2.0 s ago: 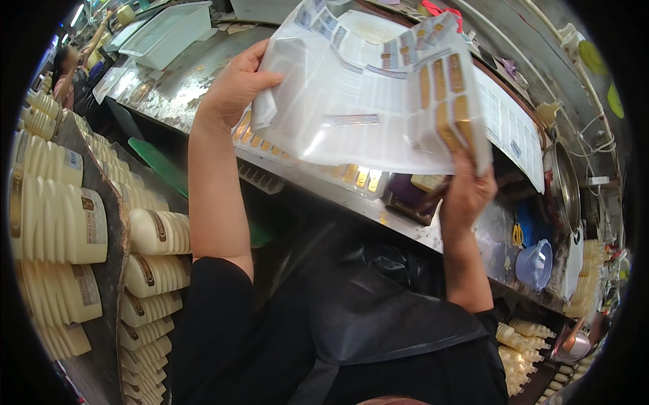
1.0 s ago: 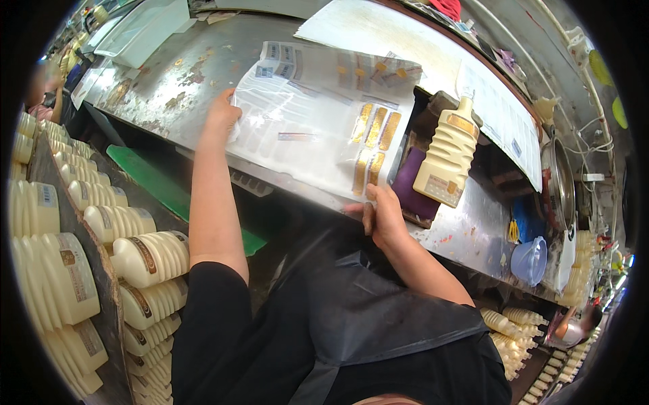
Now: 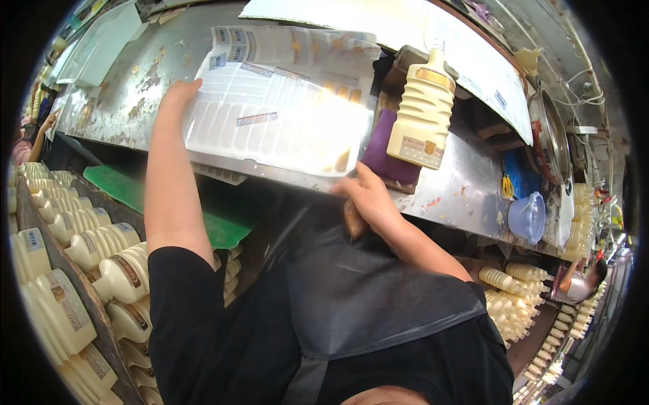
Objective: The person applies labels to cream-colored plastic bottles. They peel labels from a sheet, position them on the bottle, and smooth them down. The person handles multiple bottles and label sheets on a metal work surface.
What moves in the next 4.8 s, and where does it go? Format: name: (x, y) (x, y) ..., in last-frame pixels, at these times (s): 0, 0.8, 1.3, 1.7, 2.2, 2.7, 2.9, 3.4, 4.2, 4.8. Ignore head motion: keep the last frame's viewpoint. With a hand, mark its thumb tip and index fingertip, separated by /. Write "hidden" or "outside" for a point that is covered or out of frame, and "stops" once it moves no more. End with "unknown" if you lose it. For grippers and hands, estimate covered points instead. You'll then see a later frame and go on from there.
glossy label sheet: (284, 103) (287, 103) (273, 95) (250, 110) (234, 126) (365, 119) (474, 158) (486, 170) (466, 174) (459, 173)
pointed brown scraper tool: (353, 219) (360, 224) (359, 207) (341, 178) (323, 194) (465, 230) (519, 241) (494, 232) (484, 239) (479, 230)
left hand: (199, 79)/(190, 91) (208, 81)/(207, 79) (174, 77)/(179, 72) (151, 93)/(165, 88) (149, 114)/(157, 99) (135, 84)/(136, 48) (371, 66)/(362, 5) (451, 160)/(464, 129) (423, 154)/(411, 115) (416, 170)/(422, 134)
right hand: (342, 180)/(339, 168) (347, 188)/(351, 171) (356, 161)/(319, 176) (336, 140)/(323, 150) (320, 151)/(304, 132) (476, 184)/(461, 145) (532, 203)/(531, 172) (512, 219)/(517, 205) (503, 221)/(515, 208) (499, 217)/(509, 208)

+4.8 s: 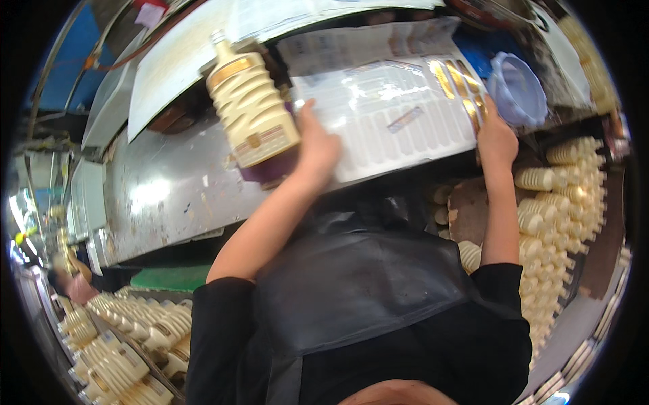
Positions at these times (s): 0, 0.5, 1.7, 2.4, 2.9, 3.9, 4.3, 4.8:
glossy label sheet: (383, 103) (368, 97) stops
pointed brown scraper tool: (446, 152) (417, 150) (324, 172) (324, 176) (327, 172) (342, 161) (343, 175) (338, 170)
left hand: (328, 138)/(311, 100) (234, 141)/(230, 126) (247, 142)/(239, 127) (265, 140)/(233, 123) (247, 143)/(237, 124) (275, 155)/(232, 129) (271, 160)/(238, 132) (282, 166)/(237, 134)
right hand: (479, 116)/(486, 96) (398, 100)/(397, 88) (283, 128)/(295, 115) (276, 142)/(298, 112) (290, 123)/(298, 112) (312, 122)/(300, 114) (316, 136)/(298, 115) (312, 127)/(313, 112)

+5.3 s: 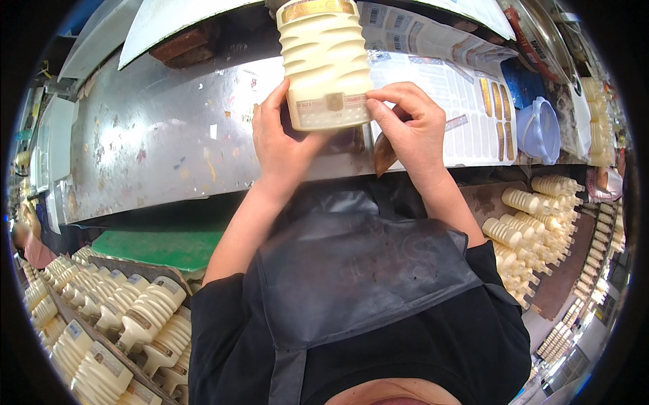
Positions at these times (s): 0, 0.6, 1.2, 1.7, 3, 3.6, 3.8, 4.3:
cream ribbed plastic bottle: (324, 61) (324, 61) (325, 51) (327, 49) (312, 65) (319, 65) (321, 62) (320, 58)
pointed brown scraper tool: (383, 153) (382, 156) (376, 154) (397, 158) (559, 64) (562, 55) (532, 84) (393, 155)
clear label with gold crest: (334, 105) (333, 105) (359, 100) (368, 96) hidden hidden (493, 35) (333, 106)
left hand: (333, 126)/(286, 83) (334, 128)/(286, 83) (349, 103)/(352, 82) (350, 100)/(351, 91) (300, 115)/(277, 87) (285, 110)/(283, 84) (275, 106)/(285, 85) (298, 103)/(286, 85)
right hand: (373, 104)/(370, 94) (371, 105)/(373, 99) (372, 98)/(379, 84) (378, 104)/(378, 81) (553, 40)/(554, 48) (556, 22)/(559, 23) (504, 25)/(503, 26) (361, 93)/(357, 99)

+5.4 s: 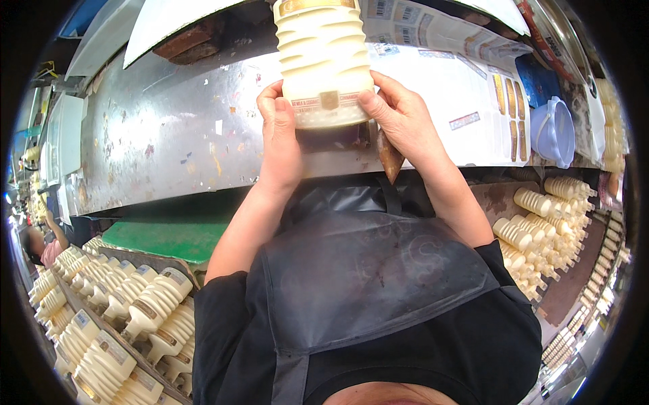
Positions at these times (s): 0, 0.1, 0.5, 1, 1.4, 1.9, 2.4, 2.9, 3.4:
pointed brown scraper tool: (389, 157) (391, 156) (391, 152) (392, 155) (397, 152) (414, 142) (408, 154) (393, 155) (394, 153)
clear label with gold crest: (329, 102) (331, 101) (335, 100) (336, 100) (339, 100) (355, 97) (339, 99) stops
left hand: (286, 94)/(284, 82) (291, 95)/(285, 82) (287, 97)/(289, 80) (304, 107)/(290, 80) (321, 121)/(294, 83) (345, 122)/(301, 82) (330, 127)/(295, 85) (306, 101)/(296, 85) (308, 100)/(295, 83)
right hand: (359, 91)/(356, 74) (360, 91)/(357, 74) (366, 89)/(362, 75) (361, 97)/(360, 73) (374, 91)/(366, 79) (395, 81)/(375, 95) (388, 97)/(374, 80) (367, 93)/(367, 80) (368, 91)/(367, 77)

